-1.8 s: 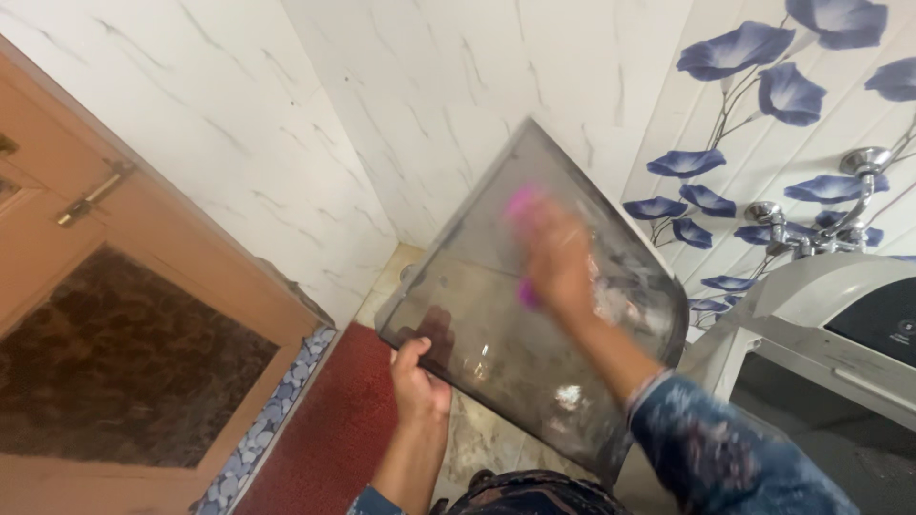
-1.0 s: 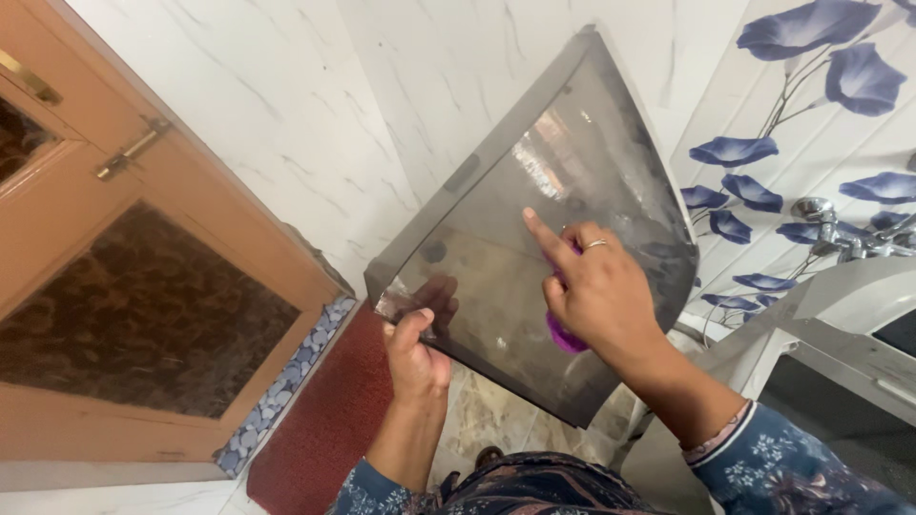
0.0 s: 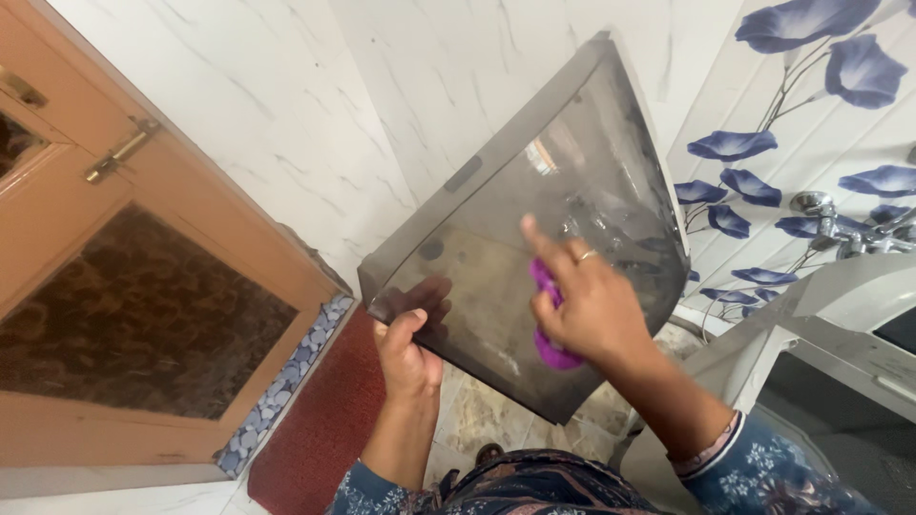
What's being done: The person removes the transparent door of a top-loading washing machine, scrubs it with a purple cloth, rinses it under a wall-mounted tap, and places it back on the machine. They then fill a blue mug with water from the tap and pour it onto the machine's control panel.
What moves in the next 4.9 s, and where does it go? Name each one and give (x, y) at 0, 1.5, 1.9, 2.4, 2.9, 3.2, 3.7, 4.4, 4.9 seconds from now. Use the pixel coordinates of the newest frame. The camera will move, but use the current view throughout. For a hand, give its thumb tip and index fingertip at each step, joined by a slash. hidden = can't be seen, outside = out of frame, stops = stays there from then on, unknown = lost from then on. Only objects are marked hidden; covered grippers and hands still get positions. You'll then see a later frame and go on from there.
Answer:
smoky transparent washing machine lid: (532, 240) (470, 241) (522, 224) (500, 236) (455, 258) (479, 254) (506, 265) (473, 247) (406, 209)
purple cloth: (550, 322) (611, 347) (609, 345) (640, 349) (600, 263) (449, 288) (432, 209) (528, 190) (484, 307)
left hand: (420, 314)/(410, 284) (489, 371)/(496, 370) (443, 329)/(449, 281) (420, 272)/(409, 243) (427, 307)/(410, 280) (437, 309)/(420, 282) (450, 324)/(436, 290) (428, 312)/(414, 276) (411, 286)/(385, 263)
right hand: (549, 300)/(530, 230) (599, 297)/(582, 315) (614, 311)/(593, 317) (628, 304)/(615, 312) (602, 240)/(632, 214) (465, 298)/(433, 279) (451, 204)/(429, 197) (541, 197)/(526, 172) (505, 307)/(485, 278)

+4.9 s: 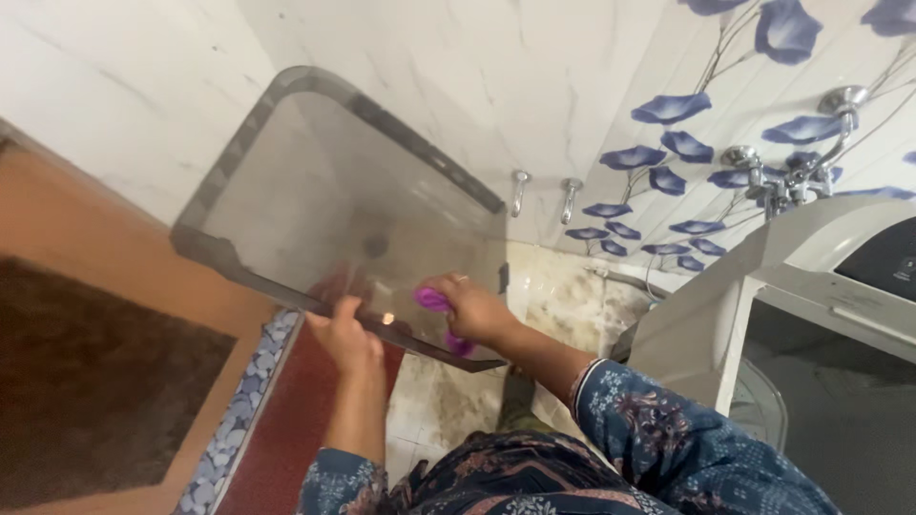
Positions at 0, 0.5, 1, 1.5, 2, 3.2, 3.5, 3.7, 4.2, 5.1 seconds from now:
smoky transparent washing machine lid: (343, 222) (381, 259) (448, 274) (482, 284) (496, 288) (501, 303) (505, 309) (508, 312) (517, 313) (545, 331)
purple cloth: (441, 312) (597, 317) (586, 318) (538, 306) stops
left hand: (359, 303)/(328, 283) (369, 289)/(347, 277) (423, 289)/(415, 287) (448, 295)/(448, 291) (456, 293)/(457, 291) (455, 298)/(458, 295) (457, 302)/(460, 299) (459, 303)/(462, 300) (472, 296)/(474, 298) (502, 307)/(503, 309)
right hand: (463, 310)/(438, 283) (593, 313)/(601, 303) (585, 333)/(605, 315) (576, 209)/(590, 204) (609, 191)/(612, 194) (555, 265)/(550, 275) (561, 283)/(555, 288) (565, 290)/(558, 295) (575, 300)/(571, 302) (606, 328)/(599, 331)

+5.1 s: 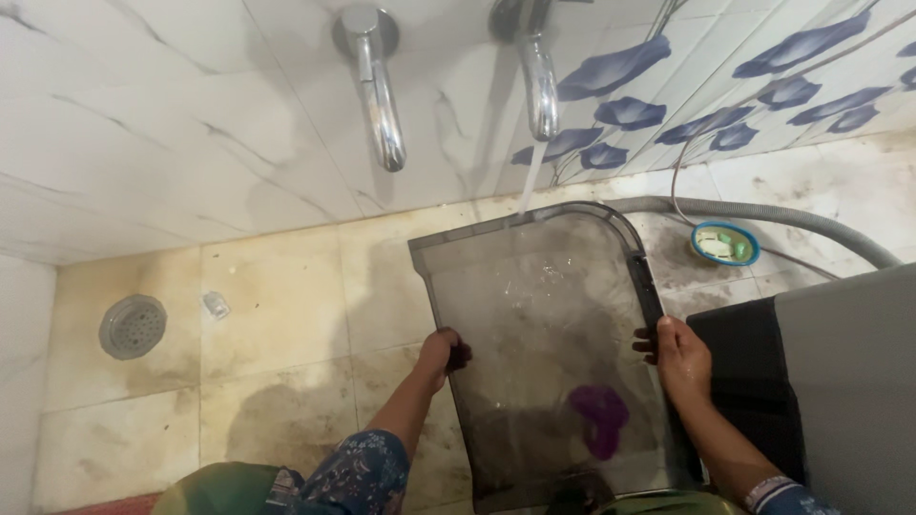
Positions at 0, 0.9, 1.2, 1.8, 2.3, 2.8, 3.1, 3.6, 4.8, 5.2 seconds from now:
smoky transparent washing machine lid: (551, 358) (584, 357) (590, 363) (602, 360) (482, 338) (363, 344) (327, 325) (390, 317) (372, 346) (369, 338)
left hand: (456, 339)/(460, 341) (486, 324)/(491, 327) (493, 323)/(499, 330) (505, 311)/(509, 317) (395, 318)/(401, 317) (296, 388)/(289, 370) (297, 408)/(287, 393) (279, 404)/(293, 397) (158, 425)/(172, 417) (158, 415)/(170, 405)
right hand: (666, 318)/(648, 322) (698, 342)/(696, 345) (706, 350)/(703, 355) (720, 367)/(714, 373) (573, 287)/(568, 294) (450, 275)/(459, 259) (467, 288)/(485, 290) (530, 295)/(532, 260) (509, 320)/(508, 280) (507, 315)/(507, 276)

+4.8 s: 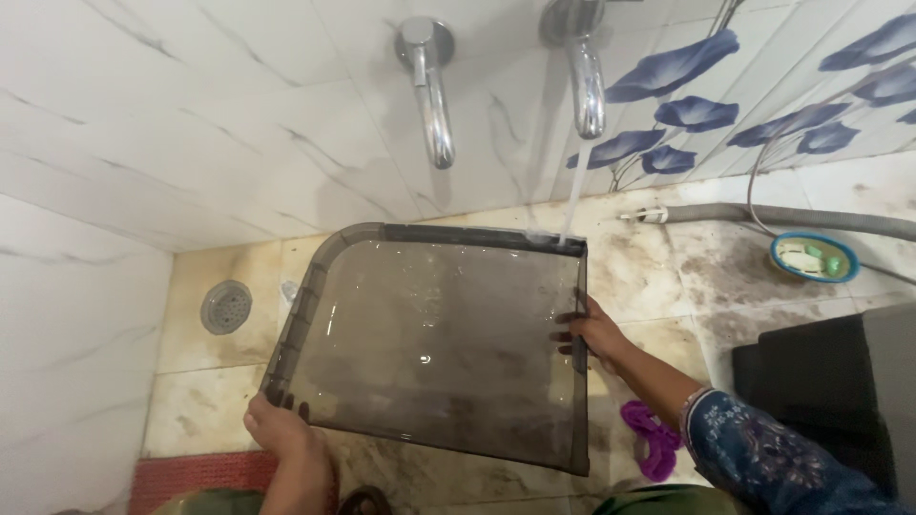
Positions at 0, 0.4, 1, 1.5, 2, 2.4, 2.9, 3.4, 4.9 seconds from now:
smoky transparent washing machine lid: (437, 343) (434, 336) (519, 345) (593, 356) (673, 348) (632, 307) (640, 336) (580, 300) (533, 309)
left hand: (253, 396)/(263, 391) (254, 387)/(263, 380) (336, 366)/(345, 359) (400, 369)/(412, 367) (474, 361)/(486, 365) (496, 335)/(518, 338) (454, 314)/(482, 305) (410, 303)/(429, 290) (401, 325)/(430, 349)
right hand: (572, 329)/(573, 289) (571, 323)/(572, 285) (663, 354)/(673, 307) (737, 362)/(741, 313) (817, 345)/(841, 277) (788, 324)/(802, 226) (815, 316)/(822, 281) (769, 297)/(746, 290) (585, 172)/(592, 189)

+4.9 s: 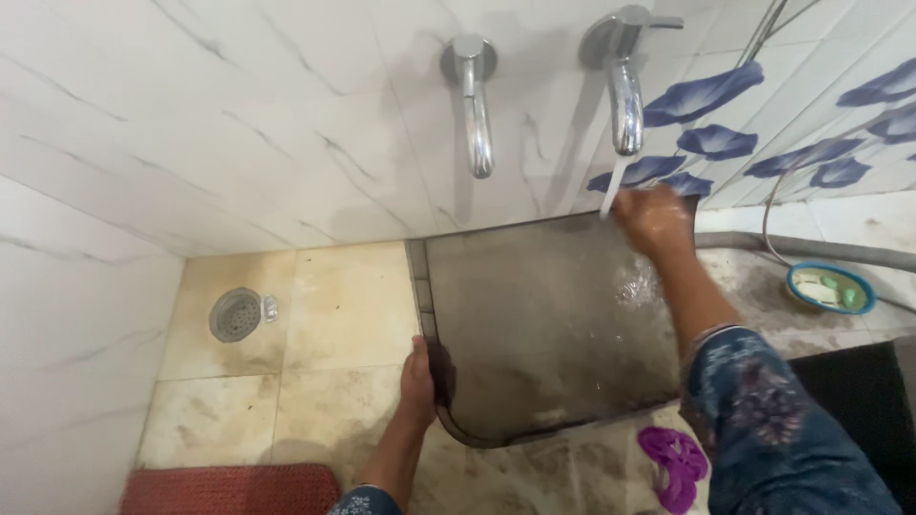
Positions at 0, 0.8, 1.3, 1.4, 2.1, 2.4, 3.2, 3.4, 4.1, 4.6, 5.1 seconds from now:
smoky transparent washing machine lid: (551, 326) (545, 327) (455, 313) (453, 314) (606, 306) (695, 332) (764, 355) (717, 343) (511, 328) (544, 308) (526, 284)
left hand: (418, 336)/(446, 361) (404, 332)/(429, 357) (304, 353)/(337, 370) (308, 356)/(343, 367) (450, 279)/(471, 300) (522, 257)/(536, 278) (606, 198)/(590, 183) (526, 250)/(537, 261) (375, 280)/(381, 307) (395, 295)/(413, 298) (391, 279)/(403, 282)
right hand: (608, 193)/(613, 209) (567, 214)/(560, 220) (589, 217)/(580, 229) (574, 224)/(569, 236) (750, 261)/(748, 258) (879, 331)/(874, 332) outside (898, 372)/(905, 336) (644, 296)/(625, 308) (693, 291)/(682, 277) (668, 257)/(662, 243)

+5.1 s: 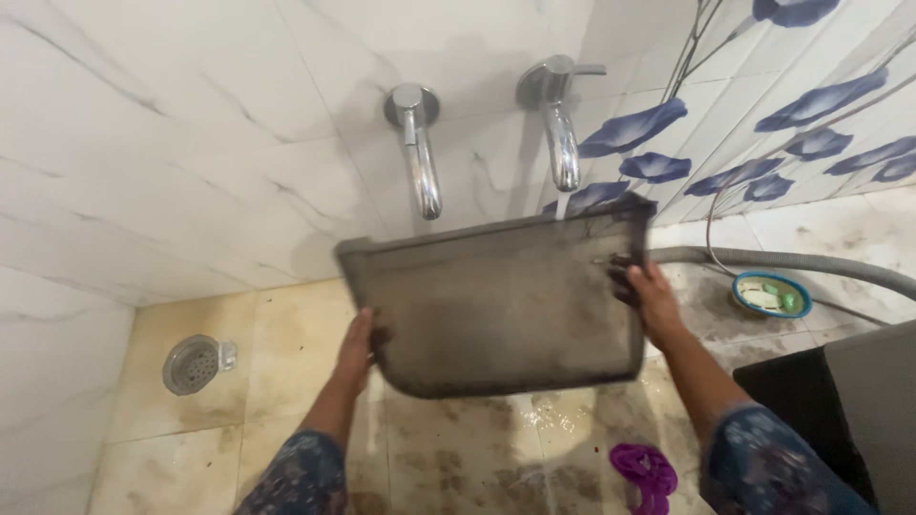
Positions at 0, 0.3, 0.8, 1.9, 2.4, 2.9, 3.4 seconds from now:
smoky transparent washing machine lid: (501, 303) (386, 316) (359, 342) hidden hidden hidden hidden
chrome tap lever handle: (570, 67) (570, 67) (577, 23) hidden hidden hidden hidden
left hand: (365, 308)/(378, 309) (242, 318)/(265, 318) (230, 383)/(214, 375) unknown
right hand: (633, 268)/(627, 255) (534, 274)/(527, 251) (593, 112)/(603, 43) unknown

